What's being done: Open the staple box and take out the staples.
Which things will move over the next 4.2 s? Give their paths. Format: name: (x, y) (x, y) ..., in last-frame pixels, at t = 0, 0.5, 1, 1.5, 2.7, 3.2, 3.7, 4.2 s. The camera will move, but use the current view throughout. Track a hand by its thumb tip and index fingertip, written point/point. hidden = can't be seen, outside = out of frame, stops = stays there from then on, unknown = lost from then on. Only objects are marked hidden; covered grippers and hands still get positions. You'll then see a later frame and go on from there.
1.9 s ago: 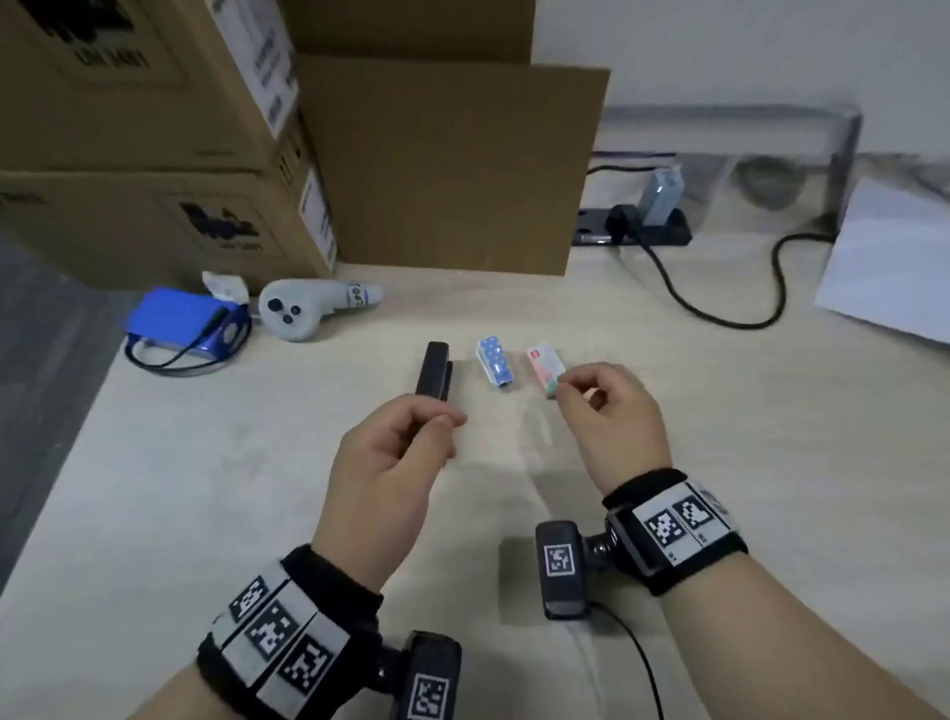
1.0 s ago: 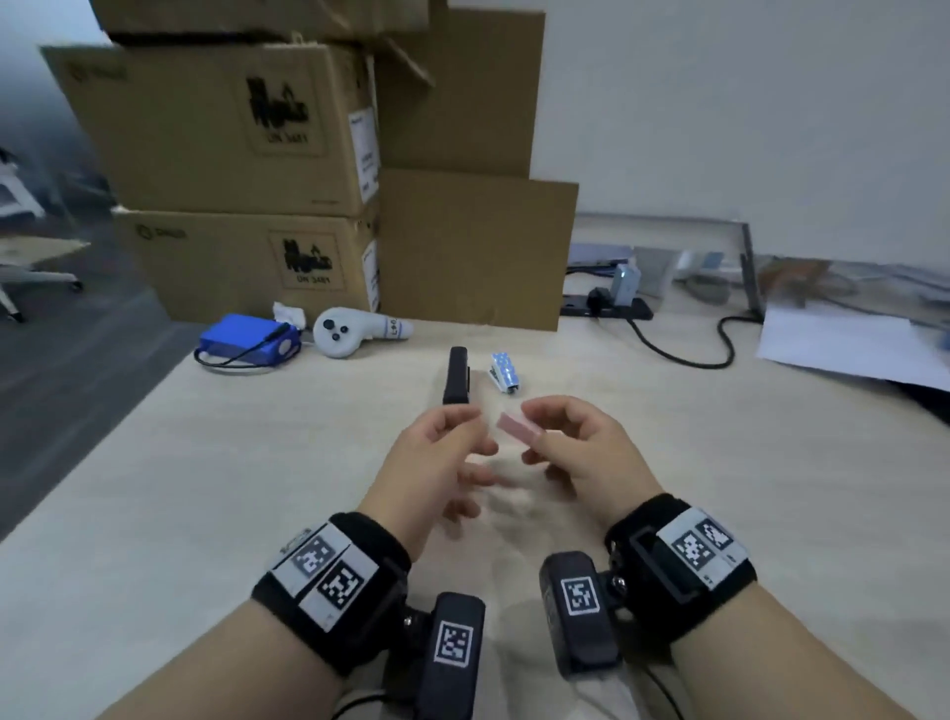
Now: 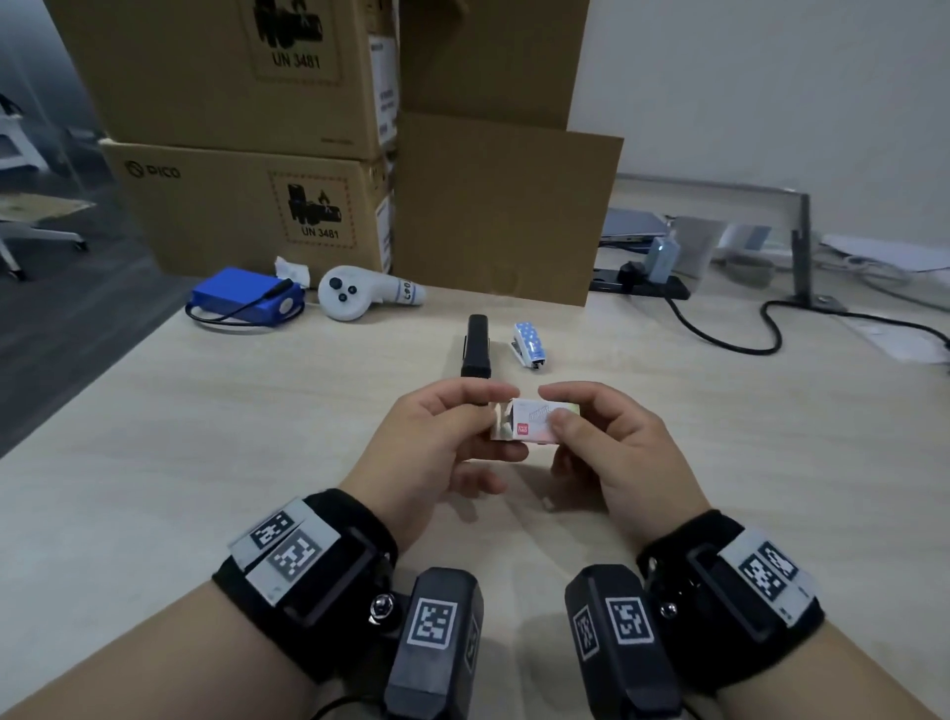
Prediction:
small staple box: (539, 422) (539, 421) (544, 418) (553, 410) (547, 415) (566, 407) (554, 412) (548, 402)
left hand: (494, 410)/(515, 397) (507, 422)/(519, 404) (510, 441)/(518, 400) (514, 433)/(515, 416) (514, 423)/(509, 427) (511, 462)/(496, 478) (506, 417)/(509, 421) (510, 412)/(514, 410)
right hand: (553, 415)/(541, 400) (558, 414)/(539, 401) (560, 408)/(543, 395) (570, 397)/(558, 389) (559, 407)/(551, 386) (583, 391)/(572, 383) (571, 398)/(556, 386) (555, 409)/(556, 357)

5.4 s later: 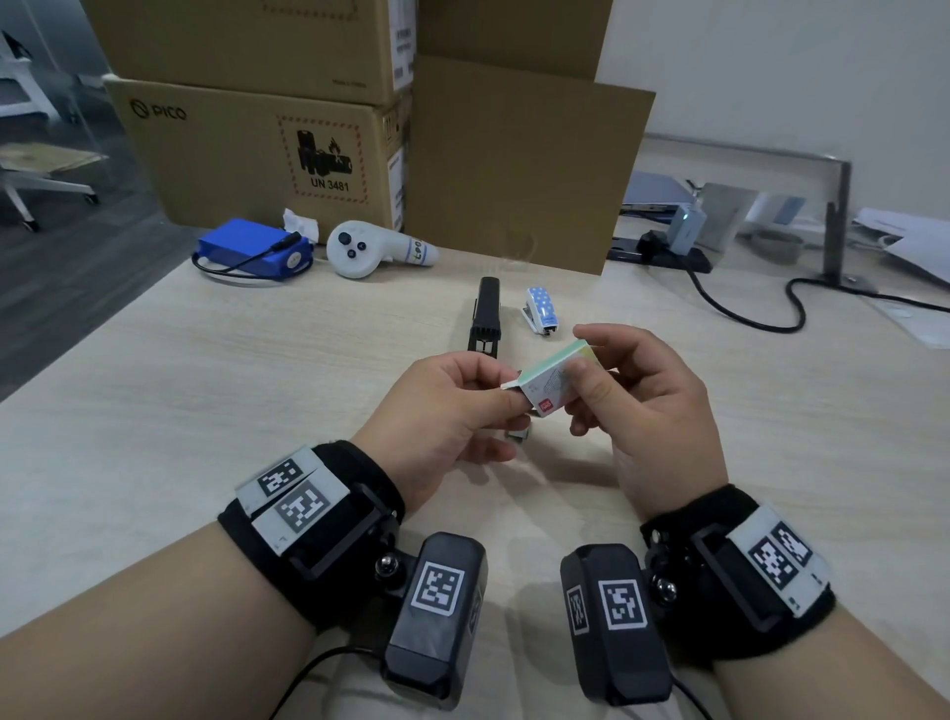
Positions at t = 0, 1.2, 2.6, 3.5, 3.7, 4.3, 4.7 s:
small staple box: (557, 377) (564, 371) (583, 365) (562, 377) (562, 379) (552, 383) (554, 383)
left hand: (532, 400)/(523, 389) (533, 392)/(524, 371) (489, 418)/(492, 417) (502, 364)/(509, 346) (509, 369)/(515, 349) (518, 384)/(518, 368) (514, 382)/(517, 369)
right hand: (573, 359)/(573, 338) (578, 363)/(577, 331) (599, 363)/(599, 355) (579, 371)/(575, 362) stops

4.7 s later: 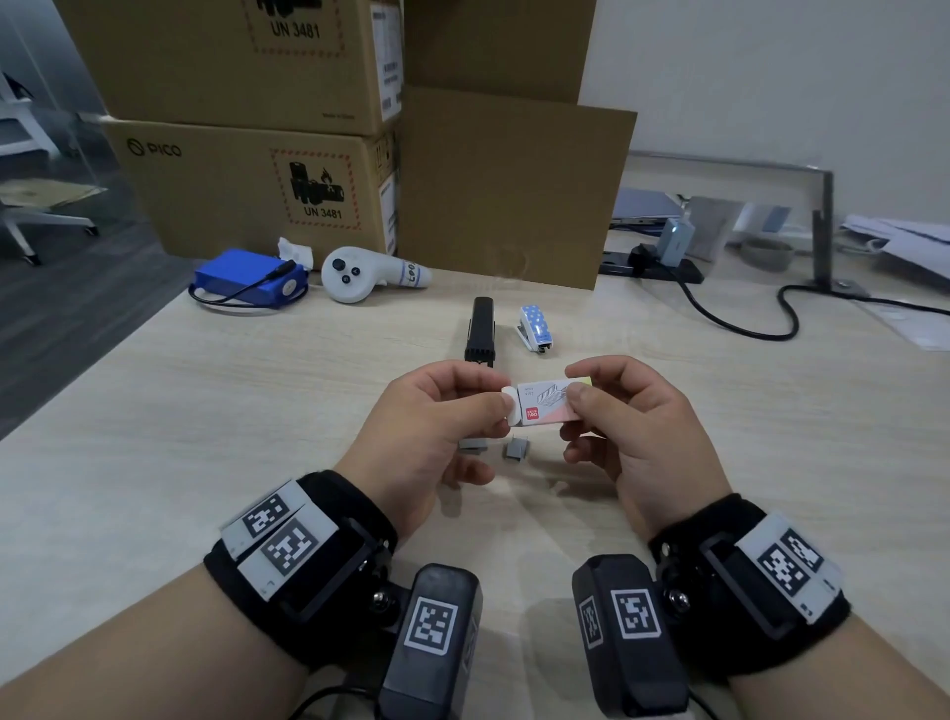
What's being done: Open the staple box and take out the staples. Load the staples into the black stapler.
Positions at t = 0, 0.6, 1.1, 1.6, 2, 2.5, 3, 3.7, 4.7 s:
small staple box: (549, 402) (551, 411) (599, 370) hidden hidden hidden (601, 379) stops
black stapler: (481, 331) (481, 331) (481, 331) (472, 344) (438, 326) (456, 334) (560, 375) (449, 324) (485, 380)
strip of staples: (517, 448) (517, 448) (517, 448) (517, 448) (517, 448) (517, 448) hidden hidden (554, 430)
left hand: (509, 403)/(511, 390) (515, 402)/(512, 389) (473, 366)/(470, 373) (439, 349)/(446, 352) (431, 316)/(438, 321) (449, 332)/(480, 357) (511, 365)/(550, 424) (463, 363)/(481, 335) (498, 405)/(499, 300)
right hand: (571, 392)/(566, 378) (534, 447)/(538, 398) (577, 364)/(602, 373) (450, 323)/(482, 307) (482, 332)/(461, 298) (529, 312)/(532, 285) (675, 243)/(646, 257) (474, 419)/(476, 415) (553, 393)/(536, 393)

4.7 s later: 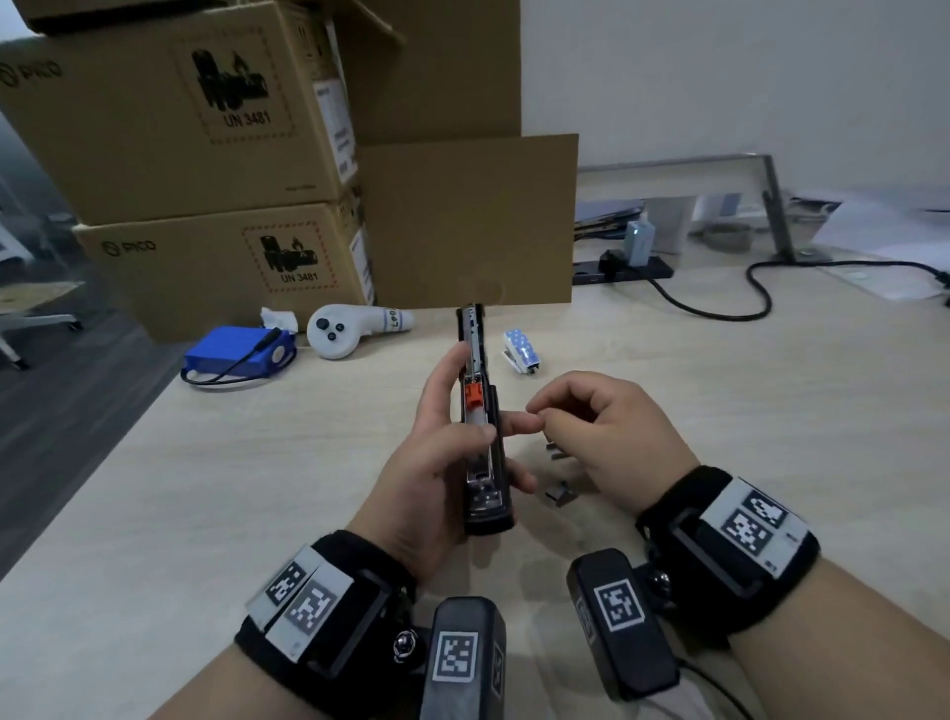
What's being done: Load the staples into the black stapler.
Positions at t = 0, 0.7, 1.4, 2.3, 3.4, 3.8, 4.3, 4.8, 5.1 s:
black stapler: (479, 416) (510, 428) (522, 436) (520, 440) (504, 430) (498, 427) (493, 428) (509, 439) (512, 440)
strip of staples: (555, 450) (518, 417) (526, 421) (529, 423) hidden hidden (562, 420) (526, 409) (524, 412)
left hand: (496, 439)/(479, 337) (561, 513)/(522, 360) (566, 525)/(540, 366) (562, 526)/(543, 371) (551, 495)/(514, 354) (547, 486)/(503, 351) (546, 478)/(495, 347) (560, 507)/(525, 365) (562, 511)/(528, 366)
right hand: (548, 415)/(531, 419) (529, 410)/(526, 406) (536, 414)/(533, 415) (538, 415)/(532, 416) (545, 474)/(544, 467) (549, 497)/(560, 492) (562, 413)/(558, 412) (540, 409)/(533, 403) (534, 410)/(526, 407)

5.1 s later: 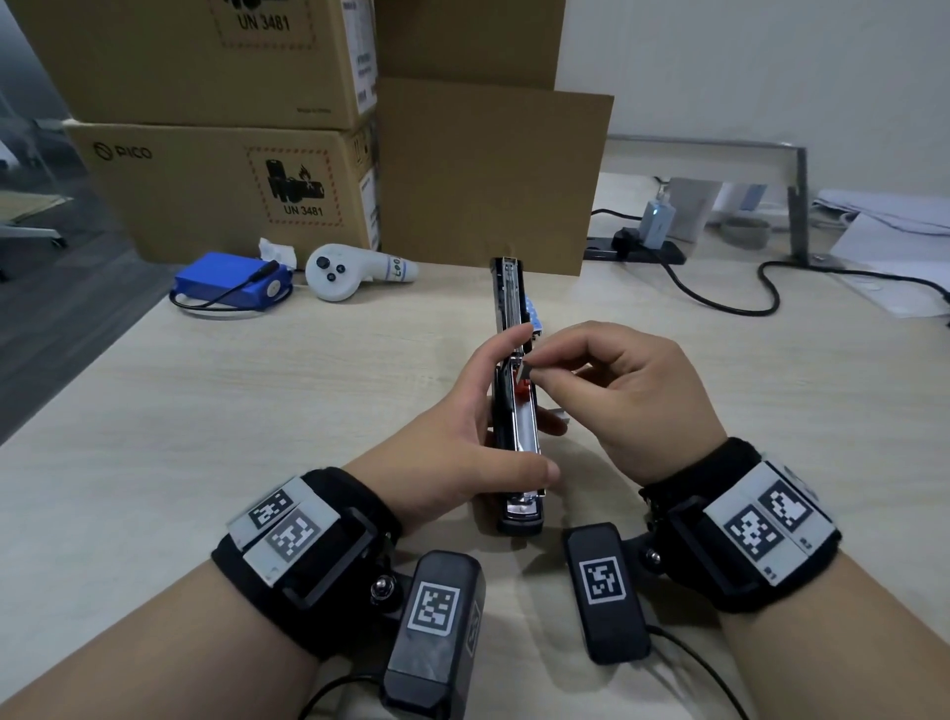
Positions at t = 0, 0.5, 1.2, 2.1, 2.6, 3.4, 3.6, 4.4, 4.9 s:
black stapler: (514, 393) (516, 394) (505, 389) (515, 394) (518, 396) (518, 398) (513, 395) (549, 390) (511, 416)
strip of staples: (525, 371) (523, 373) (512, 405) (524, 377) (523, 382) hidden hidden hidden hidden
left hand: (551, 473)/(536, 325) (553, 474)/(540, 327) (543, 454)/(524, 317) (552, 477)/(542, 324) (557, 482)/(548, 319) (553, 481)/(549, 322) (550, 474)/(542, 321) (548, 482)/(566, 344) (534, 438)/(512, 321)
right hand: (536, 370)/(530, 365) (534, 375)/(530, 374) (526, 411)/(518, 411) (536, 376)/(533, 379) (534, 377)/(524, 380) (530, 396)/(531, 402) (529, 414)/(533, 422) (583, 313)/(577, 298) (528, 368)/(524, 344)

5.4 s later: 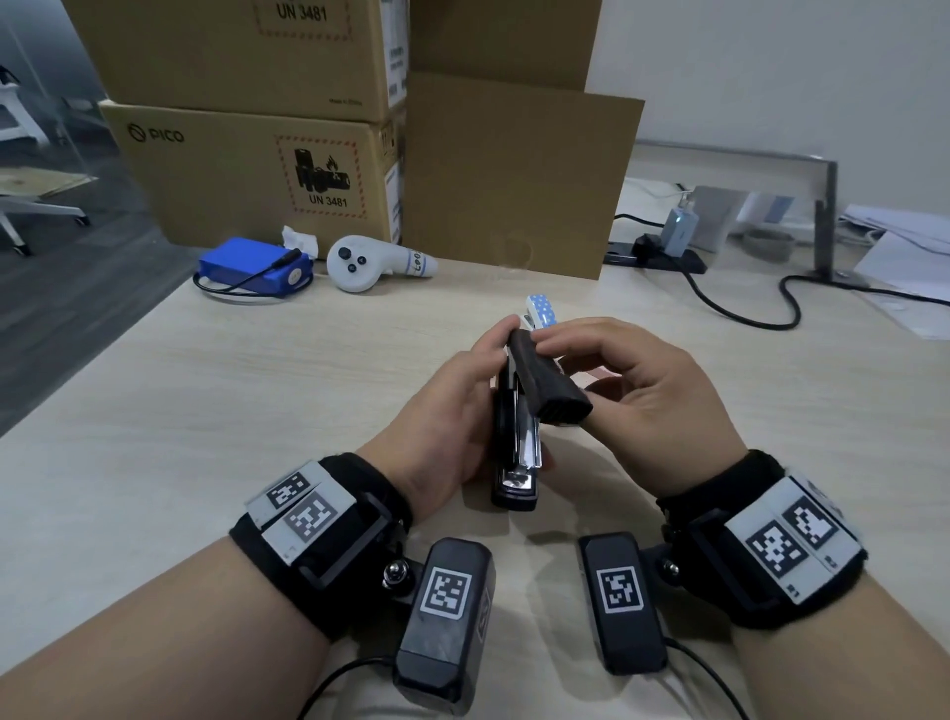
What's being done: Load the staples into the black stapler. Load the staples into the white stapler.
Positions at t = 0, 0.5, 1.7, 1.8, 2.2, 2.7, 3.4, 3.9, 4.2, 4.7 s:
black stapler: (524, 413) (509, 413) (452, 395) (448, 391) (436, 392) (452, 329) (455, 295) stops
small white and blue stapler: (539, 312) (539, 312) (539, 312) (539, 312) (539, 312) (539, 312) (524, 349) (510, 385) (499, 391) (473, 376)
left hand: (544, 360)/(569, 316) (528, 398)/(515, 322) (457, 376)/(483, 352) (447, 367)/(472, 348) (442, 336)/(461, 342) (483, 310)/(469, 292) (565, 327)/(548, 311) (506, 403)/(521, 368) (507, 410)/(511, 391) (461, 349)/(469, 342)
right hand: (548, 392)/(536, 358) (586, 365)/(553, 347) (566, 404)/(561, 399) (559, 413)/(558, 405) (554, 420)/(555, 410) (554, 413)/(552, 407) (576, 386)/(573, 387) (543, 383)/(541, 381) (526, 406)/(526, 401) (525, 412)/(535, 405)

